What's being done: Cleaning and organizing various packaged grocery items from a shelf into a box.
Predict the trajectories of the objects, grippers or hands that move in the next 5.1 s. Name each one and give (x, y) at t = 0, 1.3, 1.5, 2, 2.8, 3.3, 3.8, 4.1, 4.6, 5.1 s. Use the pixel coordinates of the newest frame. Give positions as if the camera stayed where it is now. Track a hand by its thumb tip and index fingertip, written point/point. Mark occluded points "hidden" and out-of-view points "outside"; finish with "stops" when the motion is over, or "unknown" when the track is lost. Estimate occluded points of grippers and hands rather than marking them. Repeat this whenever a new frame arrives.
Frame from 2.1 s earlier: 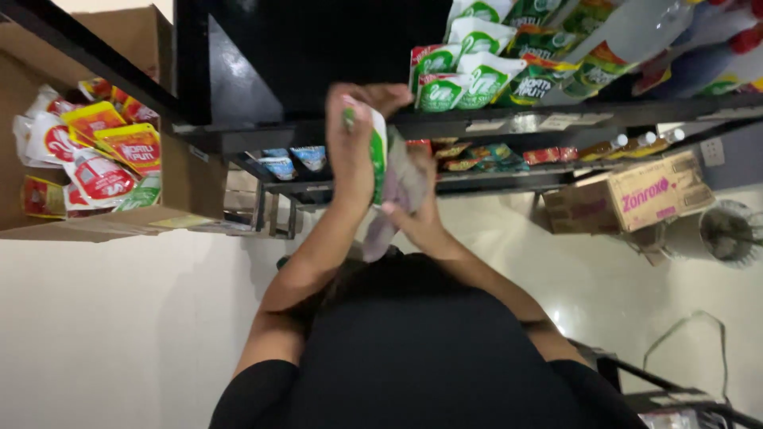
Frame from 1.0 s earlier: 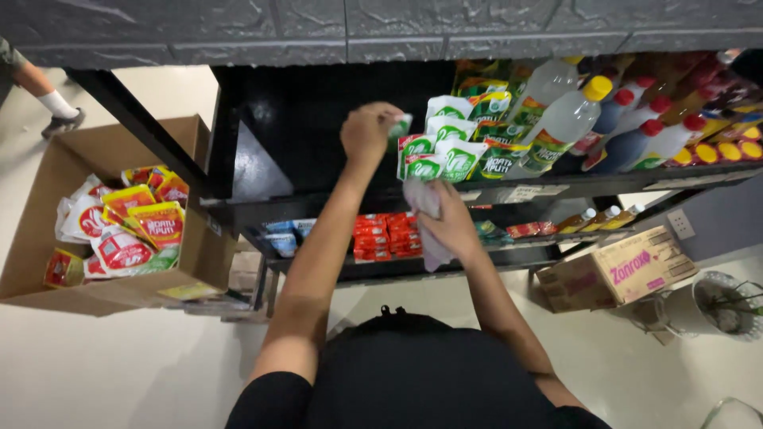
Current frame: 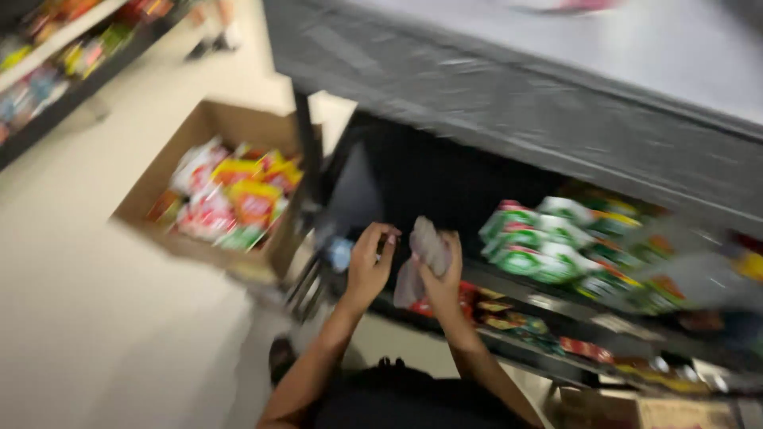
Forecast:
grey-purple cleaning cloth: (422, 256) (238, 198) (221, 204) (263, 201) (439, 310) (485, 313) (514, 338) (454, 376) (482, 382) (560, 367)
green and white pouch with red corner: (243, 238) (226, 201) (214, 220) (245, 214) (432, 279) (457, 302) (481, 325) (456, 322) (456, 279) (545, 326)
left hand: (391, 236)/(393, 233) (216, 206)/(229, 204) (221, 208)/(234, 207) (237, 222)/(267, 201) (422, 297)/(431, 278) (466, 303)/(474, 290) (460, 314)/(467, 299) (441, 317)/(442, 286) (466, 290)/(449, 256) (501, 276)/(494, 251)
right hand: (420, 260)/(436, 237) (226, 210)/(247, 178) (220, 220)/(222, 185) (245, 204)/(265, 181) (433, 320)/(454, 289) (483, 326)/(502, 292) (534, 347)/(526, 320) (458, 363)/(476, 320) (473, 361)/(480, 335) (567, 336)/(574, 327)

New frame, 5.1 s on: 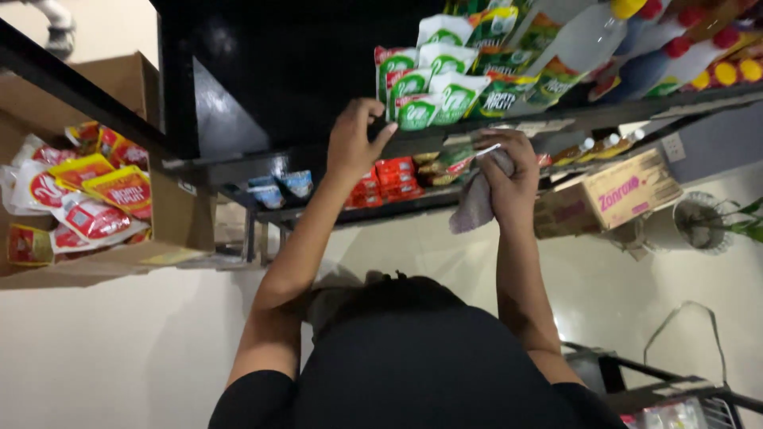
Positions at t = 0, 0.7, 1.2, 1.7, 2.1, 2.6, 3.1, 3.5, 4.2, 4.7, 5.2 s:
grey-purple cleaning cloth: (479, 193) (457, 185) (442, 188) (438, 186) (438, 183) (434, 183) (436, 176) (426, 171) (402, 136) (412, 148) (322, 194)
green and white pouch with red corner: (395, 64) (395, 64) (395, 64) (391, 46) stops
green and white pouch with red corner: (455, 161) (433, 160) (422, 162) (417, 160) (417, 155) (415, 155) (421, 150) (414, 144) (396, 92) (401, 107) (414, 110)
green and white pouch with red corner: (409, 86) (409, 86) (409, 86) (409, 86) (407, 86) (398, 67) stops
green and white pouch with red corner: (417, 112) (403, 106) (408, 115) (408, 115) (408, 115) (408, 115) (407, 114) (395, 80) (401, 84) stops
left hand: (401, 132)/(384, 109) (406, 119)/(390, 102) (373, 98)/(365, 82) (371, 74)/(372, 66) (389, 116)/(393, 94) (384, 93)/(378, 81) (391, 130)/(397, 108) (391, 95)/(377, 76) (393, 114)/(385, 92) (385, 119)/(373, 99) (286, 200)/(280, 195)
right hand: (477, 161)/(480, 148) (452, 151)/(453, 142) (439, 150)/(441, 143) (432, 150)/(434, 142) (437, 147)/(438, 140) (435, 147)/(436, 140) (438, 141)/(442, 133) (436, 129)/(442, 124) (417, 95)/(431, 79) (419, 127)/(431, 110) (329, 172)/(331, 158)

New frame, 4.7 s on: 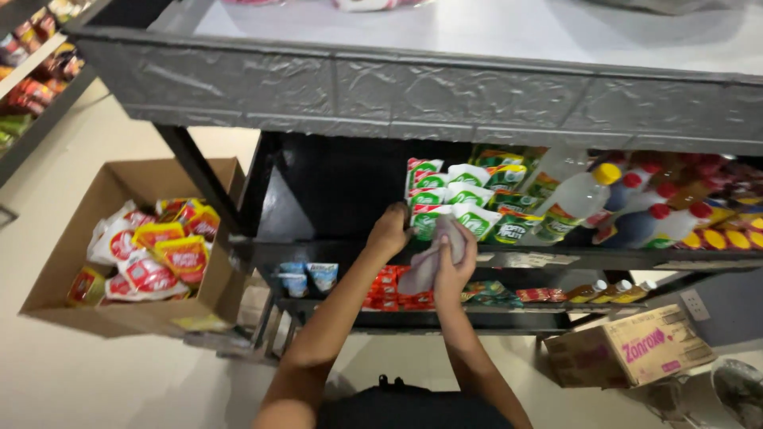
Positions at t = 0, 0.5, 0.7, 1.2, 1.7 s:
grey-purple cleaning cloth: (434, 254) (351, 281) (300, 284) (191, 259) (178, 259)
left hand: (413, 230)/(406, 213) (319, 280)/(315, 275) (275, 300)/(269, 293) (146, 271)/(138, 261) (212, 275)/(221, 241)
right hand: (442, 238)/(453, 226) (361, 263)/(365, 251) (307, 263)/(308, 253) (195, 253)/(201, 237) (184, 258)/(189, 241)

